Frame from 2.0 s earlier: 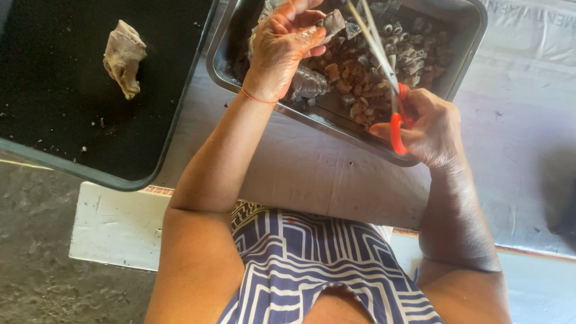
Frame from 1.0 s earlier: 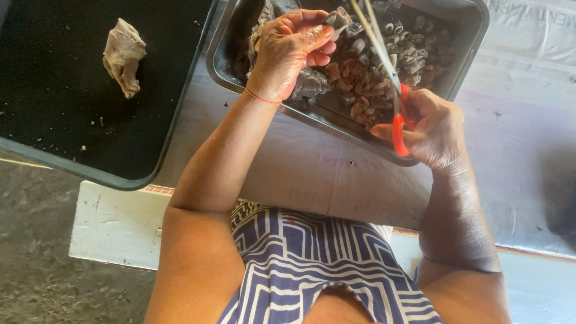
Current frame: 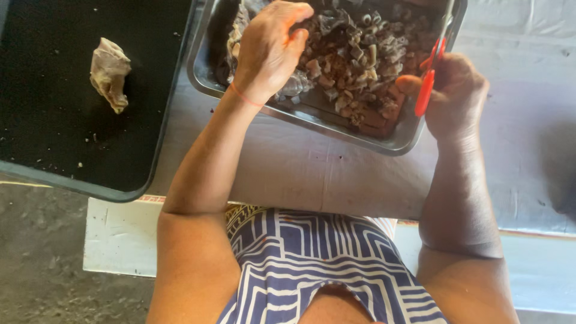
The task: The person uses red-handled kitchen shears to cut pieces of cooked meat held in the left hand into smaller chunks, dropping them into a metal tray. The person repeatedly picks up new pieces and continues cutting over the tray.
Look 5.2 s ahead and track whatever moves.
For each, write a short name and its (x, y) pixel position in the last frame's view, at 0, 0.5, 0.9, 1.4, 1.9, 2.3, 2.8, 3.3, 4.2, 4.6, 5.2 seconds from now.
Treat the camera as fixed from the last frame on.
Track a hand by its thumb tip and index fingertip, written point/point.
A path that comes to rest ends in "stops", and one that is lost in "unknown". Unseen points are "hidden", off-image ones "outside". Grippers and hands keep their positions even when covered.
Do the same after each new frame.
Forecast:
red-handled kitchen shears: (436, 50) (437, 49) (419, 50) (366, 64) (355, 72) (366, 63) (357, 69) (396, 53) (417, 47) (381, 41) (380, 42)
small dark piece of cooked meat: hidden hidden (292, 5) (294, 14) (302, 24) (289, 13) (314, 14) hidden hidden hidden hidden
large grey chunk of cooked meat: (296, 84) (296, 84) (296, 84) (296, 84) (296, 84) (296, 84) (296, 84) (296, 84) (309, 64) (304, 83) (305, 65)
left hand: (302, 30)/(308, 10) (324, 35)/(326, 32) (309, 13)/(304, 4) (293, 22)/outside (306, 27)/outside (285, 17)/outside (303, 22)/(308, 11) (286, 21)/outside (309, 67)/(313, 30) (307, 87)/(310, 61) (298, 70)/(304, 48)
right hand: (402, 82)/(427, 70) (405, 80)/(430, 61) (389, 83)/(408, 63) (365, 116)/(387, 73) (360, 121)/(378, 92) (359, 118)/(382, 92) (351, 123)/(376, 94) (375, 98)/(397, 79) (390, 89)/(412, 67) (370, 90)/(388, 69) (366, 95)/(386, 77)

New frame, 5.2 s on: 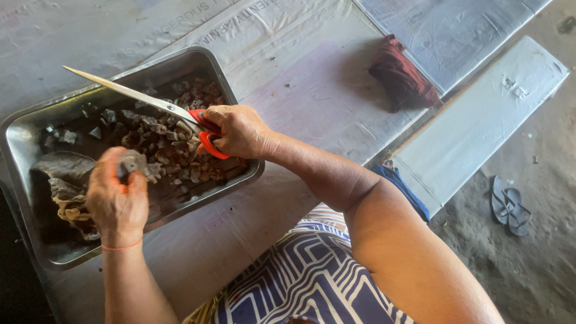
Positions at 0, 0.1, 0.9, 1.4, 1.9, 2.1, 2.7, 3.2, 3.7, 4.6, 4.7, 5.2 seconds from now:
red-handled kitchen shears: (171, 108) (170, 111) (165, 125) (161, 136) (170, 132) (168, 135) (179, 117) (203, 83) (193, 90) (187, 98) (177, 107) (174, 127)
large grey chunk of cooked meat: (136, 165) (146, 170) (14, 171) (29, 163) (52, 157) (53, 157) (113, 177) (120, 193) stops
flat slice of cooked meat: hidden hidden hidden hidden hidden hidden (136, 119) (145, 110) (134, 112) (108, 118) (77, 124) (99, 121)
left hand: (134, 173)/(121, 155) (149, 173)/(140, 160) (51, 170)/(14, 146) (53, 158)/(39, 138) (82, 151)/(59, 127) (86, 151)/(59, 127) (127, 168)/(118, 150) (151, 112)/(135, 118) (138, 119)/(136, 113) (114, 126)/(101, 118) (85, 133)/(71, 124) (108, 131)/(97, 120)
right hand: (200, 147)/(203, 123) (199, 146)/(203, 125) (201, 166)/(186, 125) (199, 177)/(179, 132) (205, 166)/(199, 142) (202, 171)/(199, 148) (202, 155)/(204, 137) (210, 119)/(219, 104) (207, 130)/(212, 111) (203, 138)/(206, 119) (202, 152)/(201, 123) (203, 170)/(194, 132)

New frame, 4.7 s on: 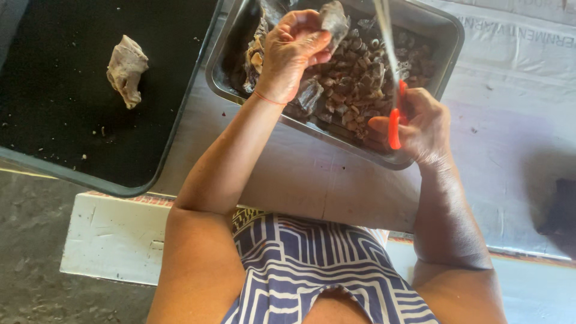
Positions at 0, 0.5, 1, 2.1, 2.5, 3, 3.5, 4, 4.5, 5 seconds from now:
red-handled kitchen shears: (395, 74) (374, 85) (384, 79) (375, 84) (378, 85) (374, 91) (377, 86) (376, 82) (457, 68) (429, 63)
flat slice of cooked meat: (333, 24) (355, 37) (334, 35) (339, 33) (331, 27) (345, 36) (333, 31) (328, 26) hidden hidden
left hand: (325, 34)/(321, 20) (345, 48)/(346, 34) (328, 34)/(333, 20) (323, 37)/(324, 27) (316, 34)/(319, 23) (330, 43)/(333, 32) (323, 36)/(324, 25) (323, 32)/(328, 20) (327, 29)/(330, 26) (317, 50)/(317, 43)
right hand: (373, 121)/(394, 100) (358, 134)/(379, 102) (368, 126)/(387, 112) (370, 132)/(389, 115) (367, 135)/(391, 118) (362, 138)/(387, 122) (368, 136)/(394, 121) (366, 126)/(382, 115) (424, 98)/(437, 91) (399, 101)/(418, 82)

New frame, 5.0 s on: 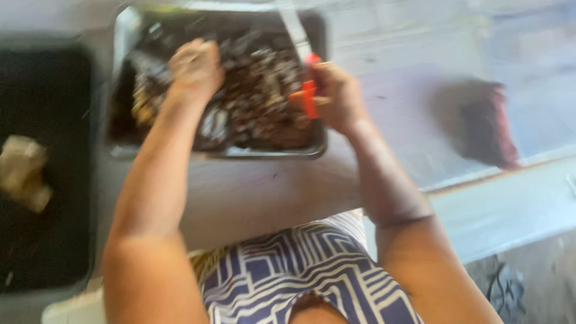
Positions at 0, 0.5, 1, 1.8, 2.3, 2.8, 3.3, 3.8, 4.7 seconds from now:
red-handled kitchen shears: (304, 52) (279, 51) (266, 86) (269, 90) (265, 93) (275, 87) (264, 97) (311, 65) (336, 59)
small squarish piece of cooked meat: hidden (204, 65) (194, 68) (193, 68) (198, 67) (192, 68) (204, 73) hidden hidden
left hand: (215, 68)/(210, 62) (205, 68)/(208, 59) (188, 75)/(193, 65) (189, 78)/(194, 64) (192, 76)/(195, 63) (188, 74)/(191, 69) (200, 80)/(205, 76) (216, 93)/(215, 80) (214, 75)/(202, 77)
right hand: (293, 97)/(304, 72) (289, 94)/(292, 69) (282, 132)/(288, 96) (288, 131)/(288, 107) (283, 138)/(288, 100) (289, 127)/(293, 103) (285, 139)/(288, 105) (314, 98)/(318, 87) (328, 81)/(337, 69)

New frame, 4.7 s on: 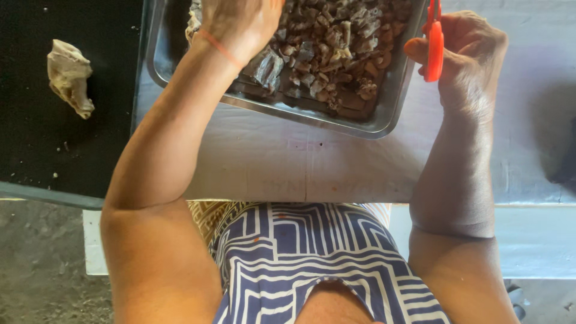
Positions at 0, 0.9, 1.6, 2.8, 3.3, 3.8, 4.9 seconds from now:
red-handled kitchen shears: (435, 20) (358, 13) (326, 46) (318, 57) (322, 53) (332, 44) (333, 47)
large grey chunk of cooked meat: (265, 68) outside outside outside (290, 4) (270, 5) outside
left hand: (276, 12)/(261, 12) outside (283, 14)/outside (267, 15)/outside (286, 30)/outside (269, 20)/outside (274, 15)/outside
right hand: (414, 48)/(431, 34) (349, 80)/(371, 42) (325, 107)/(342, 58) (328, 117)/(332, 97) (310, 112)/(327, 81) (326, 100)/(337, 88) (322, 111)/(345, 68)

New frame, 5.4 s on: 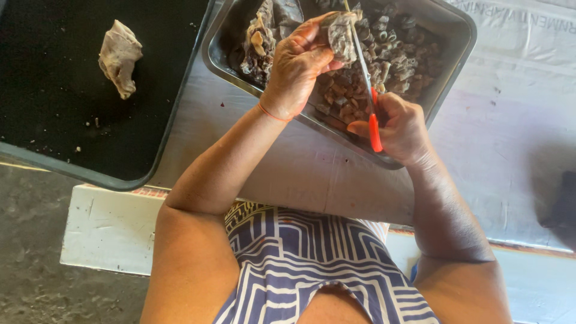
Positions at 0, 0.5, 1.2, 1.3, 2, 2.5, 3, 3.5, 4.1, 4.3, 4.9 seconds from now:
red-handled kitchen shears: (367, 79) (373, 82) (421, 72) (421, 74) (373, 77) (368, 79) (365, 82) (364, 81) (378, 75) (372, 80) (390, 75)
large grey chunk of cooked meat: (342, 35) (357, 84) (378, 96) (378, 96) hidden hidden hidden hidden hidden hidden hidden
wedge of cooked meat: hidden hidden (337, 48) (337, 48) (321, 6) (343, 31) (340, 25) (351, 37) (333, 22) (344, 37) (332, 24)
left hand: (329, 49)/(338, 16) (343, 55)/(350, 35) (353, 82)/(367, 63) (345, 80)/(357, 59) (309, 24)/outside (332, 42)/(332, 15) (329, 36)/(330, 7) (341, 51)/(347, 24) (319, 29)/(327, 18) (328, 37)/(339, 27) (322, 28)/(326, 19)
right hand: (352, 128)/(371, 110) (356, 129)/(378, 109) (400, 111)/(410, 96) (399, 112)/(410, 96) (358, 131)/(385, 92) (352, 134)/(380, 90) (355, 130)/(379, 111) (351, 131)/(372, 110) (364, 129)/(389, 100) (361, 131)/(384, 98) (369, 124)/(393, 109)

